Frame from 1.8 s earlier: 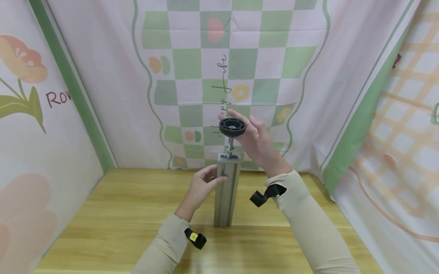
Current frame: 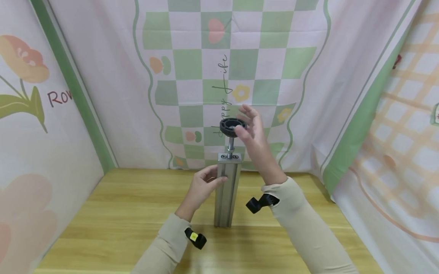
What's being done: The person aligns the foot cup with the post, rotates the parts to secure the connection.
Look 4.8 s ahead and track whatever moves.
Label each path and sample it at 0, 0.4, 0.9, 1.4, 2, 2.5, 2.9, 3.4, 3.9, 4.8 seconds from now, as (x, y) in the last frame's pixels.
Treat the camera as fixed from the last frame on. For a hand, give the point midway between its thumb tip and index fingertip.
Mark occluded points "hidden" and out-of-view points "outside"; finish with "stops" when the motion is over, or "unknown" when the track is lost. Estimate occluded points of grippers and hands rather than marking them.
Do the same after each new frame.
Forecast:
right hand: (248, 114) (244, 114) (242, 120) (246, 124) (246, 113) (243, 117) (243, 119) (244, 124) (248, 116) (246, 119)

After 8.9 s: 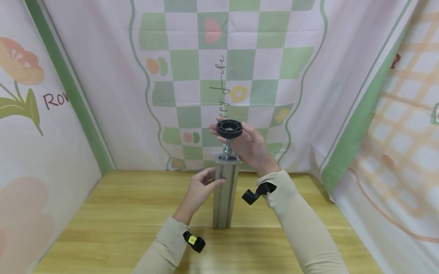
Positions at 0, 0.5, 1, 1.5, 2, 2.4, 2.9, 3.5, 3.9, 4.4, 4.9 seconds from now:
right hand: (237, 120) (239, 123) (240, 123) (239, 126) (243, 114) (238, 120) (241, 122) (239, 126) (248, 117) (240, 119) (242, 121)

